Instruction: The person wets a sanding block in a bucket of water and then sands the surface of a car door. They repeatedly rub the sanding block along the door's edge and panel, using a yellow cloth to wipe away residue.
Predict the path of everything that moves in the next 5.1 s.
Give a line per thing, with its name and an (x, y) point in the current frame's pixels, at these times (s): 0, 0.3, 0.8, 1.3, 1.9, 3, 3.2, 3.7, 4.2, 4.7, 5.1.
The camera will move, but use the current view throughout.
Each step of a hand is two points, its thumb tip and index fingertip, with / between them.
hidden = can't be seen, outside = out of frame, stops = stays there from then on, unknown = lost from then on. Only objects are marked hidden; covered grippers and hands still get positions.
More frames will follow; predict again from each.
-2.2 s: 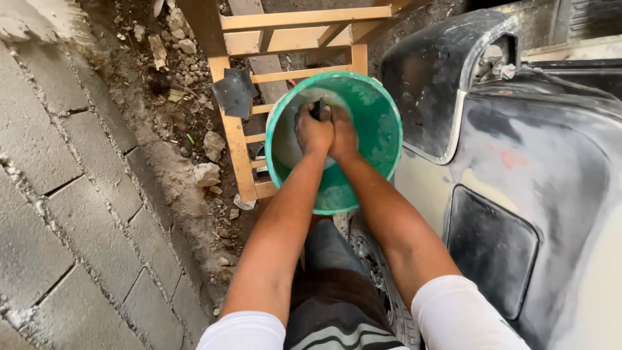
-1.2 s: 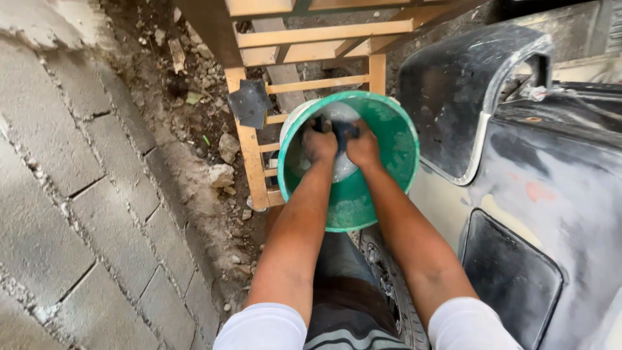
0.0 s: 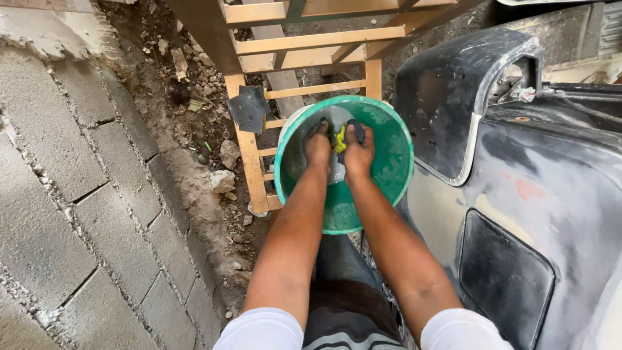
dark sanding block: (357, 131) (352, 120) (352, 133) (344, 129) (342, 136) (347, 140) (352, 137) (347, 150) (342, 146) (339, 143) (337, 140)
yellow cloth: (339, 140) hidden hidden hidden (342, 155) (348, 158) (333, 128) (324, 130) (316, 132) (335, 147) (351, 160)
left hand: (325, 122)/(331, 123) (336, 127)/(341, 130) (331, 125)/(327, 128) (349, 135)/(335, 119) (335, 134)/(331, 130) (352, 165)/(346, 154) (344, 127)/(320, 121) (337, 141)/(332, 145) (326, 129)/(316, 135) (341, 153)/(332, 151) (347, 135)/(346, 143)
right hand: (349, 126)/(352, 125) (345, 114)/(354, 115) (356, 140)/(364, 127) (346, 127)/(344, 121) (346, 130)/(351, 127) (352, 127)/(343, 131) (354, 126)/(334, 134) (348, 134)/(344, 137) (350, 133)/(339, 136) (345, 145)/(341, 145) (356, 135)/(346, 135)

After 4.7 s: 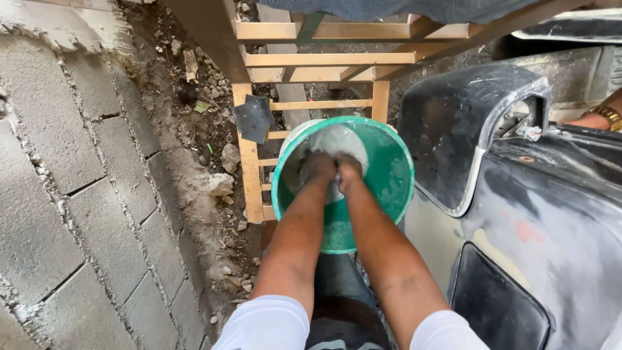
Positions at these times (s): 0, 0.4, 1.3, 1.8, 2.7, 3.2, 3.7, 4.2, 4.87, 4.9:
dark sanding block: (328, 152) (325, 150) (345, 152) (346, 166) (347, 204) (396, 250) (441, 293) outside outside outside
yellow cloth: (324, 156) (340, 169) (311, 159) (314, 171) (322, 202) (352, 222) (422, 278) outside outside outside
left hand: (331, 161)/(322, 159) (333, 145)/(333, 152) (317, 159)/(297, 156) (314, 162)/(309, 156) (317, 194)/(316, 178) (364, 206)/(354, 200) (447, 269)/(439, 266) outside outside outside
right hand: (335, 152)/(332, 152) (345, 143)/(335, 143) (343, 140)/(343, 142) (329, 146)/(328, 150) (361, 194)/(351, 186) (373, 214)/(367, 206) (445, 290)/(440, 277) outside outside outside

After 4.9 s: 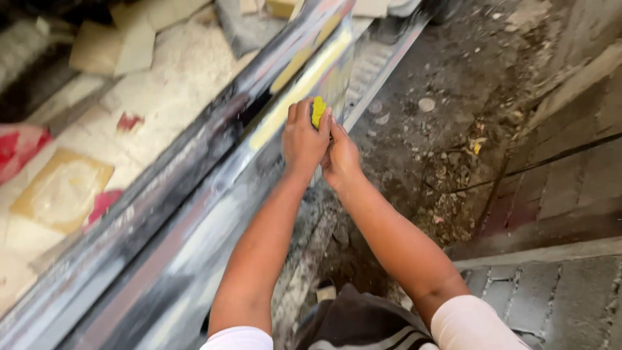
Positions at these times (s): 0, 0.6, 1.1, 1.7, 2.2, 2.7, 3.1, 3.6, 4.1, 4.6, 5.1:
dark sanding block: (281, 183) (352, 75) (338, 67) (284, 68) (298, 64) (301, 70) (312, 55) (326, 37) (323, 50) (286, 84) (265, 98)
yellow cloth: (318, 112) (355, 43) (327, 43) (250, 81) (242, 64) (239, 68) (242, 64) (241, 71) (234, 73) stops
left hand: (329, 110)/(312, 100) (349, 42)/(347, 25) (320, 57)/(316, 41) (255, 75)/(245, 67) (249, 58)/(234, 51) (248, 62)/(234, 55) (248, 60)/(236, 58) (245, 65)/(232, 62) (236, 68)/(226, 66) (236, 71)/(224, 71) (236, 71)/(222, 71)
right hand: (334, 121)/(323, 120) (342, 73)/(345, 63) (335, 77)/(338, 56) (289, 83)/(286, 59) (300, 76)/(293, 61) (310, 75)/(303, 72) (285, 108)/(276, 108) (328, 46)/(322, 42) (329, 56)/(320, 54) (294, 89)/(284, 87) (278, 106)/(264, 91)

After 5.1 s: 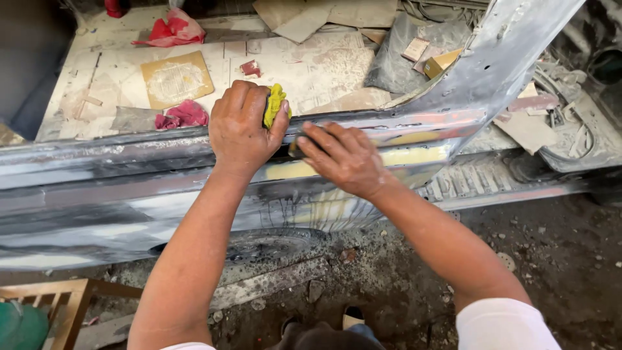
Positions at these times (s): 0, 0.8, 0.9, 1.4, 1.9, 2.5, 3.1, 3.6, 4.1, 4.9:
dark sanding block: (303, 144) (358, 137) (344, 141) (351, 133) (369, 131) (365, 130) (331, 137) (383, 127) (409, 128) (315, 136)
yellow cloth: (275, 105) (272, 105) (272, 104) (274, 104) (272, 105) (275, 104) (279, 107) (336, 96) (297, 103) (295, 105)
left hand: (286, 104)/(269, 96) (283, 100)/(267, 95) (282, 102)/(266, 95) (287, 103)/(270, 95) (282, 101)/(269, 97) (286, 100)/(270, 96) (291, 101)/(277, 96) (347, 96)/(332, 89) (307, 99)/(292, 95) (303, 98)/(288, 94)
right hand: (311, 159)/(305, 137) (365, 157)/(353, 139) (345, 158)/(334, 142) (351, 151)/(344, 131) (373, 144)/(360, 134) (374, 141)/(358, 132) (341, 153)/(330, 140) (389, 142)/(380, 128) (407, 143)/(406, 128) (313, 161)/(307, 140)

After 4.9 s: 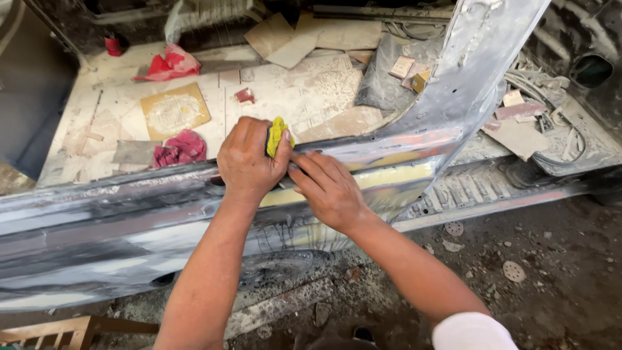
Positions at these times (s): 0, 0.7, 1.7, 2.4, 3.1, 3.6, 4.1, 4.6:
dark sanding block: (299, 163) (358, 158) (305, 174) (375, 152) (382, 149) (388, 153) (405, 147) (377, 155)
right hand: (300, 187)/(292, 168) (362, 174)/(358, 158) (325, 180)/(309, 169) (380, 165)/(373, 153) (378, 166)/(377, 152) (387, 165)/(385, 152) (406, 160)/(406, 148) (378, 162)/(375, 154)

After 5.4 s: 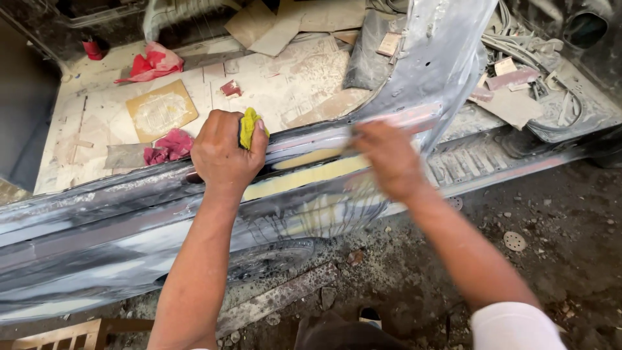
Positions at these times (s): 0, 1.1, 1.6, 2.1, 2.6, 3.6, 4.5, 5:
dark sanding block: (357, 137) (362, 146) (365, 143) (350, 144) (441, 133) (318, 177) (382, 161) (301, 183)
yellow cloth: (249, 127) (249, 128) (247, 128) (246, 129) (411, 129) (266, 147) (259, 144) (258, 143)
left hand: (258, 120)/(242, 117) (257, 123)/(242, 123) (256, 122)/(241, 122) (255, 124)/(239, 122) (403, 131)/(399, 123) (275, 152)/(265, 138) (272, 137)/(255, 137) (271, 140)/(253, 137)
right hand: (352, 156)/(351, 140) (367, 156)/(350, 151) (375, 153)/(360, 146) (350, 154)/(342, 143) (418, 146)/(431, 134) (305, 182)/(310, 175) (369, 168)/(377, 161) (288, 194)/(293, 186)

